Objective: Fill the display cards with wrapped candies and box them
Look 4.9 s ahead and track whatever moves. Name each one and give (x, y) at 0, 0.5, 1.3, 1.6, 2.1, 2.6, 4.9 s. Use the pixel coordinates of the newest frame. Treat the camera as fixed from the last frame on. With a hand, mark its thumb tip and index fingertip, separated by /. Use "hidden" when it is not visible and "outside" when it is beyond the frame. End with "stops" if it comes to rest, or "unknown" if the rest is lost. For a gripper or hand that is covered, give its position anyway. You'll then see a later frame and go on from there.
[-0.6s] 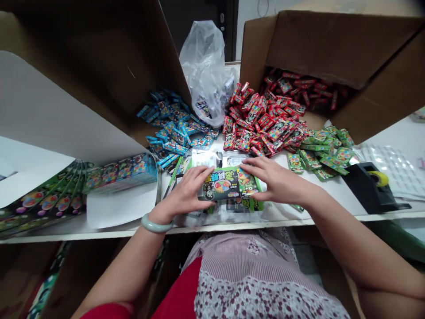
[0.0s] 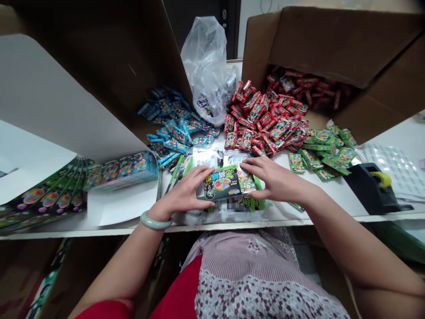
black and green display card pouch: (220, 184) (219, 179) (207, 175) (204, 180) (204, 183) (204, 184) (176, 167)
red wrapped candy: hidden hidden (252, 180) (242, 179) (236, 176) (223, 175) hidden
left hand: (214, 204)/(217, 168) (212, 197)/(211, 165) (206, 192)/(200, 162) (202, 198)/(197, 167) (201, 202)/(196, 167) (202, 204)/(196, 168) (177, 185)/(166, 158)
right hand: (249, 194)/(236, 169) (252, 169)/(246, 159) (255, 169)/(249, 164) (240, 190)/(243, 168) (247, 190)/(227, 168) (229, 195)/(218, 161) (212, 118)/(208, 114)

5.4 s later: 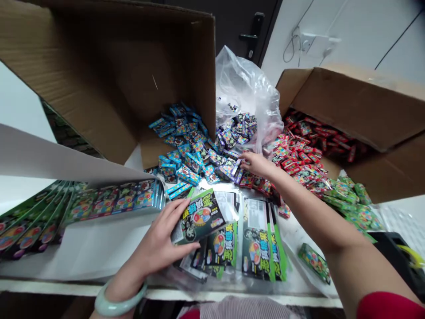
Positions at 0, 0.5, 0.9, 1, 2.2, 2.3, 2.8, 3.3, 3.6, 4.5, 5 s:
black and green display card pouch: (199, 218) (201, 230) (199, 230) (199, 229) (232, 241) (236, 245) (229, 242) (192, 253) (177, 245) (225, 236) (240, 248)
purple wrapped candy: (231, 168) (231, 167) (239, 172) (245, 180) (275, 250) (273, 250) hidden hidden hidden hidden hidden
blue wrapped candy: hidden hidden hidden hidden hidden hidden hidden (183, 180) (210, 182) (267, 225) (277, 250)
left hand: (195, 239)/(190, 200) (196, 254)/(193, 212) (196, 251)/(191, 211) (196, 252)/(190, 212) (223, 263)/(229, 222) (228, 268)/(233, 224) (226, 269)/(223, 224) (190, 287)/(175, 234) (177, 271)/(162, 227) (218, 257)/(220, 218) (229, 272)/(237, 227)
right hand: (243, 167)/(237, 160) (235, 177)/(234, 167) (240, 166)/(239, 159) (248, 169)/(245, 162) (282, 270)/(264, 234) (278, 267)/(260, 233) (258, 249)/(249, 229) (183, 183)/(184, 178) (209, 175)/(209, 175) (268, 238)/(268, 211) (288, 267)/(267, 241)

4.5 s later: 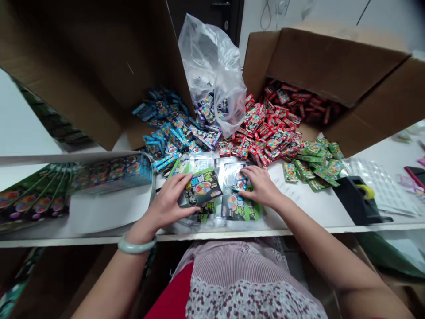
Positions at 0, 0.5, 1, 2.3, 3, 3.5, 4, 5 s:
black and green display card pouch: (200, 189) (211, 194) (210, 186) (227, 233) (225, 238) (232, 225) (237, 222) (232, 231)
blue wrapped candy: (241, 183) (238, 190) hidden (230, 199) (228, 204) hidden hidden hidden
left hand: (197, 206)/(193, 174) (204, 213)/(205, 177) (207, 205)/(198, 173) (223, 203)/(221, 202) (220, 213)/(221, 210) (219, 195)/(220, 194) (224, 194)/(225, 192) (233, 200)/(229, 200)
right hand: (242, 192)/(242, 171) (248, 201)/(228, 183) (226, 193)/(226, 172) (239, 203)/(243, 201) (244, 212)/(240, 210) (276, 188)/(271, 181) (303, 197)/(305, 200) (231, 196)/(238, 196)

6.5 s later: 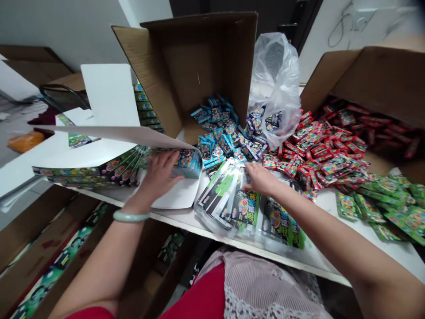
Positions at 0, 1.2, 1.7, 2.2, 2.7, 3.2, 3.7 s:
black and green display card pouch: (246, 197) (281, 190) (287, 201) (296, 242) (310, 260) (312, 258) (308, 258)
left hand: (185, 174)/(183, 154) (271, 187)/(271, 179) (279, 218)/(278, 208) (288, 215)/(280, 188) (299, 214)/(299, 202) (311, 213)/(305, 212) (302, 226)/(305, 225)
right hand: (244, 188)/(243, 166) (290, 205)/(286, 185) (296, 213)/(296, 213) (316, 226)/(325, 206) (336, 224)/(334, 222) (328, 221)/(329, 222) (332, 236)/(330, 234)

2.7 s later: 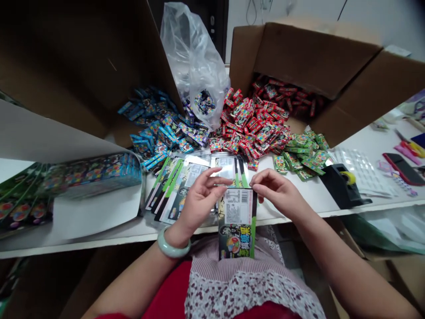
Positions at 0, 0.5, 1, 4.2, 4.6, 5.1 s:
green wrapped candy: hidden hidden hidden hidden (303, 146) (320, 172)
left hand: (226, 187)/(226, 176) (233, 183)/(229, 184) (228, 197)/(231, 195) unknown
right hand: (253, 185)/(254, 183) (246, 185)/(250, 185) (252, 196)/(250, 195) (299, 158)/(302, 150) (303, 158)/(301, 149) (317, 170)/(317, 162)

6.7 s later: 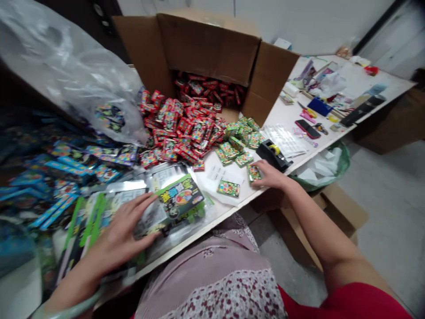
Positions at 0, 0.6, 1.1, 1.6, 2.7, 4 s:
black and green display card pouch: (169, 205) (175, 213) (168, 214) (151, 214) (162, 218) (122, 221)
green wrapped candy: (254, 173) (216, 196) (191, 197) (194, 193) (192, 200) hidden
left hand: (156, 226)/(159, 197) (153, 240)/(158, 206) (172, 238)/(163, 195) (155, 239)/(145, 196) (171, 242)/(165, 196) (134, 237)/(111, 202)
right hand: (255, 185)/(249, 166) (218, 209)/(199, 187) (196, 215)/(177, 189) (200, 214)/(180, 191) (192, 221)/(175, 192) (191, 165)/(191, 160)

